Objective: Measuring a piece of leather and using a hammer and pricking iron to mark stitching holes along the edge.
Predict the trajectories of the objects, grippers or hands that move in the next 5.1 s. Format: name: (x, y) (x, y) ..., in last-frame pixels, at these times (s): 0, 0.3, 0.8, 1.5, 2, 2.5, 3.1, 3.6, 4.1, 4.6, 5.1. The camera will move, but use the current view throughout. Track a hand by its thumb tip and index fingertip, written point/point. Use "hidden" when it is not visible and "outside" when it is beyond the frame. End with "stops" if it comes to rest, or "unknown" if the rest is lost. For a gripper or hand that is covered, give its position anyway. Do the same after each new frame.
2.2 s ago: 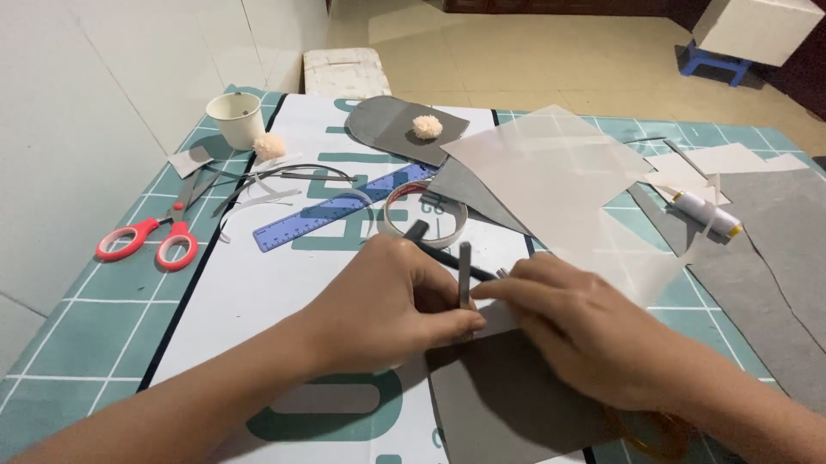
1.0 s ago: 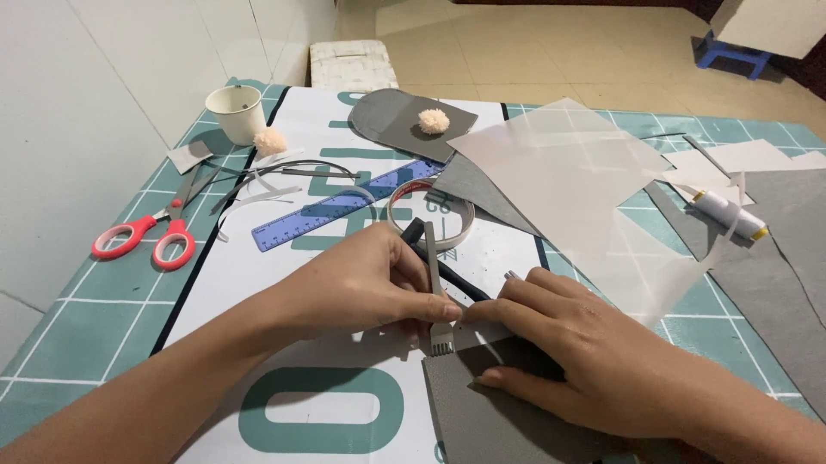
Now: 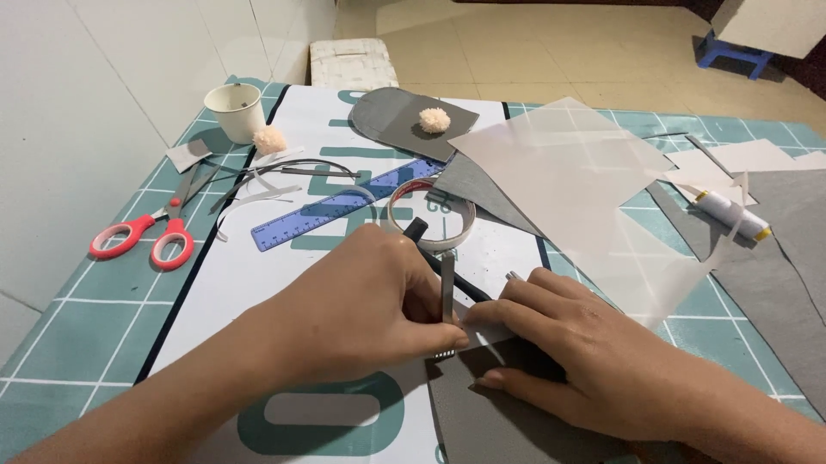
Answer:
metal pricking iron: (448, 303) (456, 308) (463, 310) (432, 285) (431, 286) (432, 287) (441, 289) (455, 317) stops
small black hammer: (474, 291) (474, 291) (474, 291) (474, 291) (474, 291) (474, 291) (474, 291) (474, 291) (570, 150) (603, 190) (594, 144)
left hand: (468, 340)/(430, 346) (473, 340)/(416, 352) (476, 341)/(417, 348) (464, 310)/(440, 332) (459, 316)/(444, 332) (459, 317)/(444, 331) (468, 328)/(440, 340) (470, 344)/(421, 351) (470, 352)/(425, 357) (468, 348)/(423, 357) (465, 349)/(412, 362)
right hand: (488, 379)/(459, 328) (485, 379)/(460, 330) (483, 378)/(463, 329) (486, 378)/(453, 323) (485, 379)/(453, 321) (484, 379)/(455, 325) (484, 378)/(457, 328) (485, 378)/(459, 328) (636, 230)/(612, 162) (692, 217)/(643, 205) (649, 227)/(609, 234)

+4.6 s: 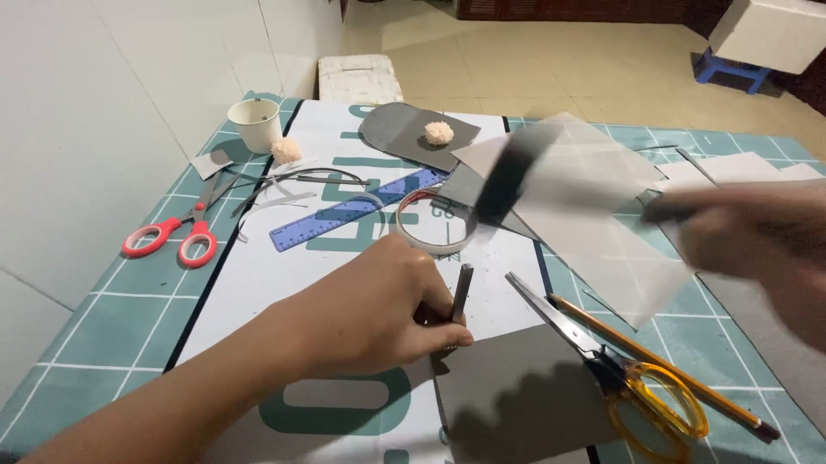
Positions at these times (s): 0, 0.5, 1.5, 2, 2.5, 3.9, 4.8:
metal pricking iron: (460, 305) (461, 306) (435, 285) stops
small black hammer: (594, 197) (585, 158) (483, 286) stops
left hand: (473, 340)/(432, 348) (471, 341)/(422, 352) (460, 313)/(446, 326) (464, 309)/(445, 327) (461, 311)/(442, 328) (464, 316)/(451, 326) (462, 313)/(451, 327)
right hand: (674, 223)/(632, 213) (637, 232)/(602, 239) (503, 308)/(505, 294) stops

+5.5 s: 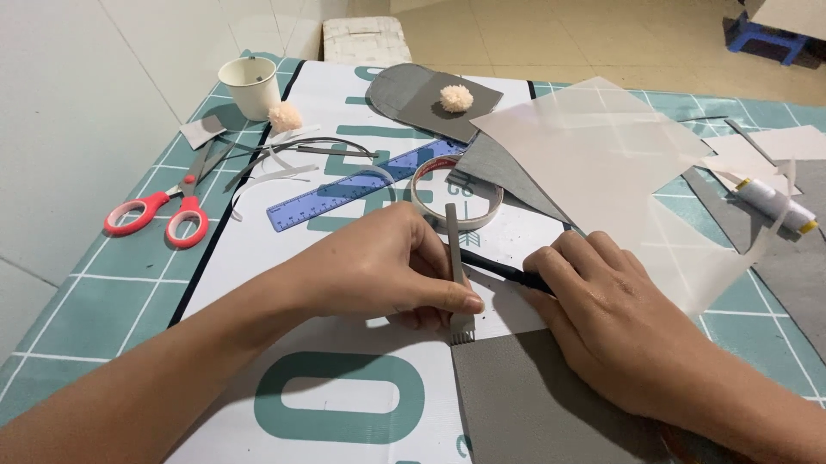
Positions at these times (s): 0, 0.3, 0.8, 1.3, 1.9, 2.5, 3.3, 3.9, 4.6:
metal pricking iron: (457, 271) (462, 274) (479, 295) (483, 307) (478, 303) (464, 278) (373, 211) (385, 230) (385, 230)
small black hammer: (503, 271) (505, 271) (509, 273) (523, 218) (774, 65) (553, 202) (494, 283) stops
left hand: (486, 309)/(472, 320) (489, 315)/(470, 321) (497, 333)/(434, 338) (493, 336)/(437, 339) (495, 341)/(460, 337) (492, 321)/(466, 326) (398, 208)/(338, 255) (494, 414)/(459, 334) (509, 329)/(521, 310)
right hand: (526, 299)/(524, 280) (527, 300)/(525, 281) (526, 300)/(529, 280) (577, 263)/(564, 248) (817, 175)/(751, 173) (634, 210)/(612, 240) (534, 306)/(499, 250) (645, 269)/(634, 257) (649, 308)/(648, 324)

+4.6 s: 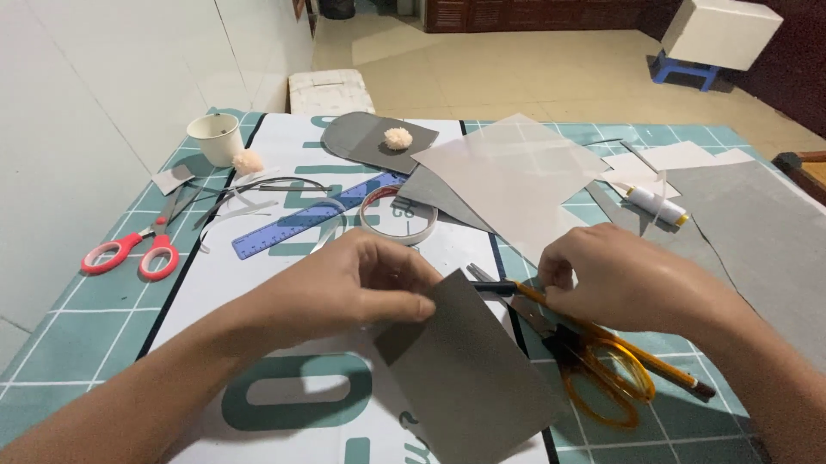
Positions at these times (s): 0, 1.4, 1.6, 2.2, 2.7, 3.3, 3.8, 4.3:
rectangular gray leather piece: (465, 374) (432, 355) (431, 349) (435, 348) (440, 354) (448, 349) (453, 350) (458, 345)
left hand: (432, 313)/(447, 301) (453, 307)/(455, 291) (452, 299)/(460, 286) (452, 297)/(458, 290) (452, 289)/(458, 292) (449, 298)/(455, 288) (458, 309)/(454, 287) (461, 301)/(457, 279)
right hand: (555, 293)/(559, 307) (463, 318)/(472, 345) (472, 296)/(486, 326) (480, 284)/(487, 315) (480, 286)/(484, 317) (474, 296)/(471, 322) (465, 289)/(474, 324) (462, 280)/(460, 314)

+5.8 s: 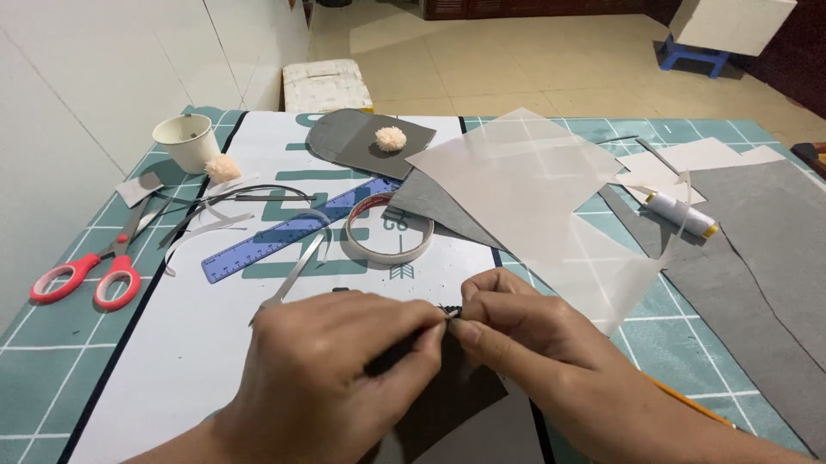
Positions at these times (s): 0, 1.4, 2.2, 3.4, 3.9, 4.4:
rectangular gray leather piece: (441, 403) (421, 396) (424, 401) (424, 402) (426, 402) (439, 409)
left hand: (441, 329)/(440, 328) (435, 299)/(435, 298) (440, 315)/(431, 317) (441, 314)/(435, 317) (438, 320)/(435, 318) (425, 322)/(434, 325)
right hand: (462, 323)/(473, 378) (469, 322)/(498, 376) (465, 330)/(494, 381) (466, 330)/(494, 380) (463, 333)/(498, 383) (465, 333)/(447, 369)

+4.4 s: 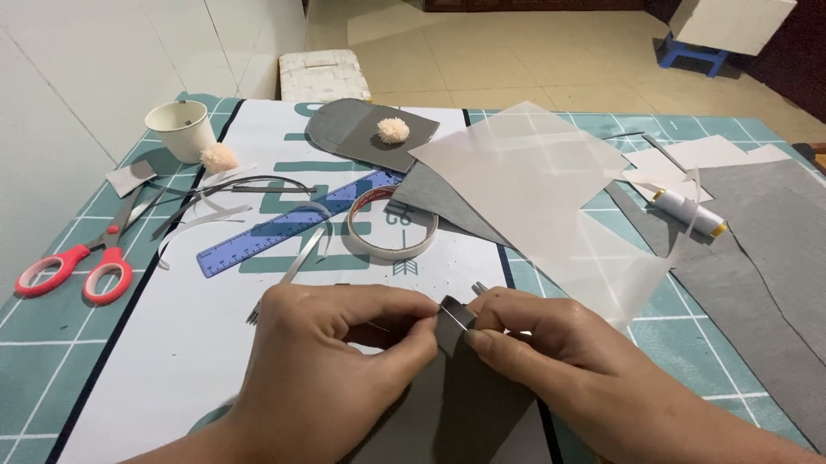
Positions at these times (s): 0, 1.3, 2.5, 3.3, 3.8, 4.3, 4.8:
rectangular gray leather piece: (445, 406) (463, 406) (432, 394) (434, 392) (435, 392) (439, 392) (444, 403)
sewing needle: (456, 320) (452, 322) (458, 311) (457, 302) (455, 299) (455, 302) (459, 314)
left hand: (432, 317)/(442, 319) (442, 332)/(450, 321) (437, 297)/(443, 287) (448, 311)/(444, 309) (445, 307)/(439, 303) (441, 306)/(446, 305) (424, 314)/(438, 309)
right hand: (471, 328)/(452, 365) (465, 325)/(487, 368) (472, 318)/(502, 371) (471, 313)/(493, 366) (468, 307)/(483, 361) (467, 311)/(474, 360) (473, 316)/(505, 365)

